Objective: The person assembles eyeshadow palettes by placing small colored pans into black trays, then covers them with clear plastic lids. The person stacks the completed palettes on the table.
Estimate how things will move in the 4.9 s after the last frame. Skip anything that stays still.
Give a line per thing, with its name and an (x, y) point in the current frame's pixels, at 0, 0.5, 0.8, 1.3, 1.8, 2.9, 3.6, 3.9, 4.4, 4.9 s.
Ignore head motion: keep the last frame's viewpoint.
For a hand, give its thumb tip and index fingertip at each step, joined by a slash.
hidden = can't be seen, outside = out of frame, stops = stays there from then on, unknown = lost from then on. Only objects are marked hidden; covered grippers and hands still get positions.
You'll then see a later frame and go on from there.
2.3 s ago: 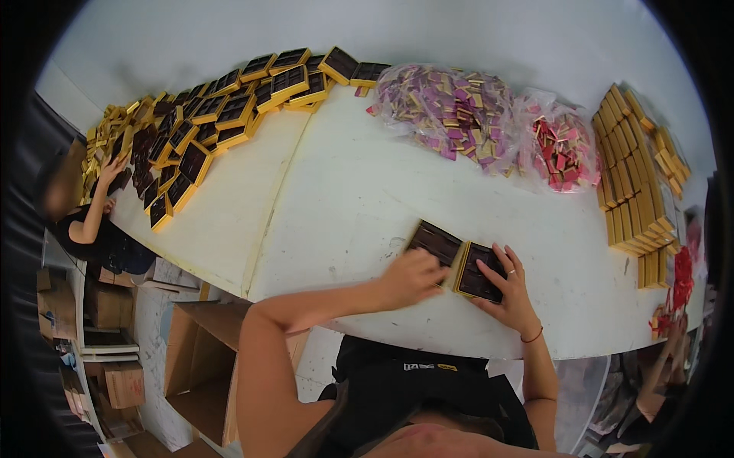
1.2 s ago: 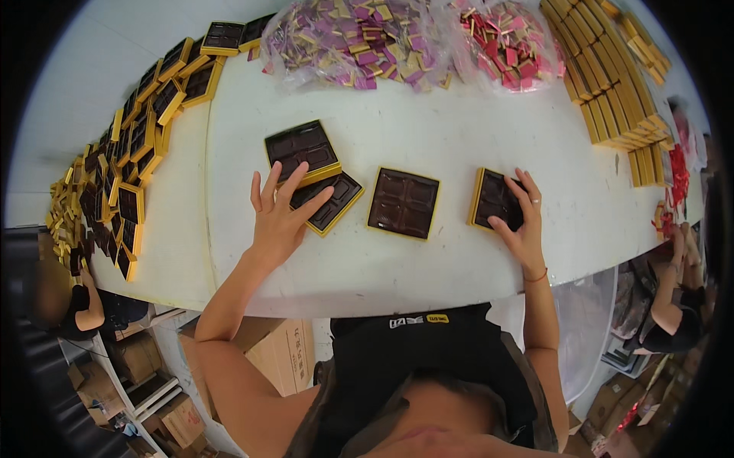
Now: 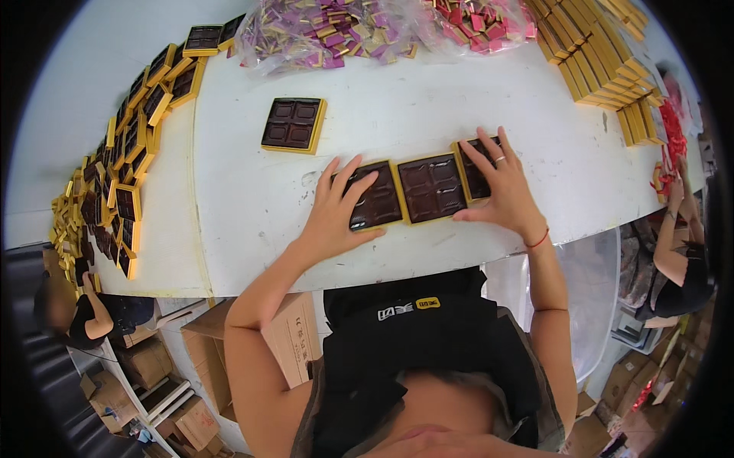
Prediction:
gold box with dark tray: (484, 167) (504, 157) stops
gold box with dark tray: (431, 188) (436, 179) (438, 177) (449, 174) stops
gold box with dark tray: (370, 196) (383, 185) stops
gold box with dark tray: (294, 125) (274, 152) (319, 206) stops
small purple and gold pan: hidden hidden hidden hidden (334, 52) (292, 224) (312, 231) (318, 220) (309, 220) (309, 220)
small purple and gold pan: hidden hidden hidden hidden (354, 31) (322, 189) (325, 190) (328, 190) stops
left hand: (380, 241)/(374, 177) (287, 183)/(262, 148) (330, 238)/(310, 204) (348, 46)/(339, 35) (325, 57)/(328, 51) (306, 231)/(279, 222) (316, 230)/(309, 213) (325, 239)/(322, 220) (341, 99)/(344, 76) (339, 60)/(344, 63)
right hand: (457, 217)/(464, 144) (434, 226)/(436, 161) (434, 214)/(437, 156) (356, 59)/(346, 51) (352, 44)/(352, 32) (342, 181)/(330, 175) (343, 186)/(339, 180) (348, 186)/(341, 180) (363, 67)/(358, 61) (367, 44)/(368, 40)

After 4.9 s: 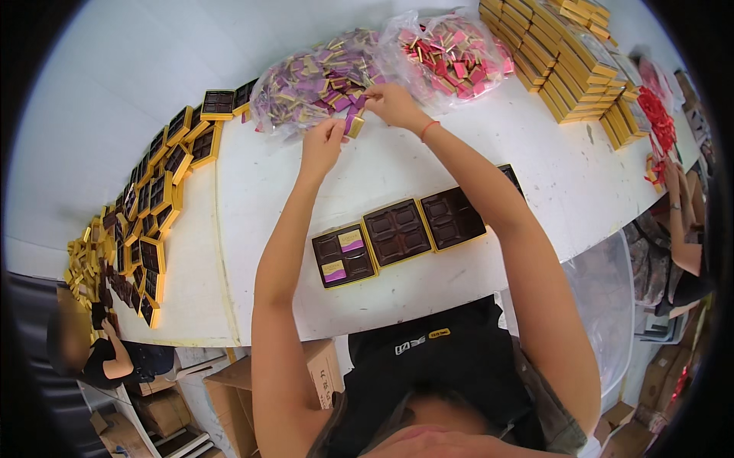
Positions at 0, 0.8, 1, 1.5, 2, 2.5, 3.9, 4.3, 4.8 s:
small purple and gold pan: (343, 134) (376, 245) (382, 251) stops
small purple and gold pan: (361, 102) (411, 203) (403, 220) stops
small purple and gold pan: hidden hidden hidden hidden hidden hidden (445, 232) (442, 233) (426, 244)
left hand: (343, 125)/(348, 127) (372, 246)/(365, 232) (380, 255)/(372, 252) (389, 269)/(387, 244) (382, 258)/(381, 234) (359, 114)/(349, 105) (441, 249)/(446, 236) (437, 259)/(447, 241) (389, 153)/(390, 140)
right hand: (366, 107)/(366, 103) (416, 205)/(413, 199) (417, 221)/(411, 222) (426, 237)/(413, 221) (408, 222)/(400, 212) (371, 103)/(362, 98) (456, 202)/(453, 193) (462, 205)/(458, 198) (504, 176)/(511, 148)

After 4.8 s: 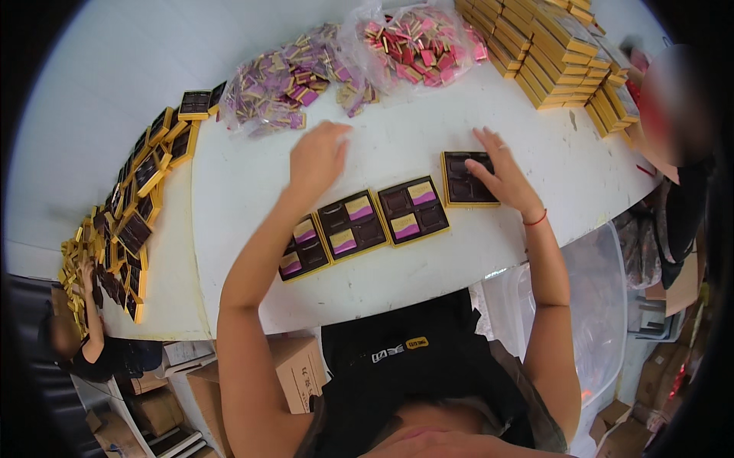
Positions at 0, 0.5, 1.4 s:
gold box with dark tray: (470, 179) (442, 188) (446, 175)
left hand: (345, 146)/(346, 133) (284, 129)/(283, 116) (295, 128)/(291, 115)
right hand: (470, 164)/(477, 134) (441, 169)/(441, 143) (317, 142)/(314, 130)

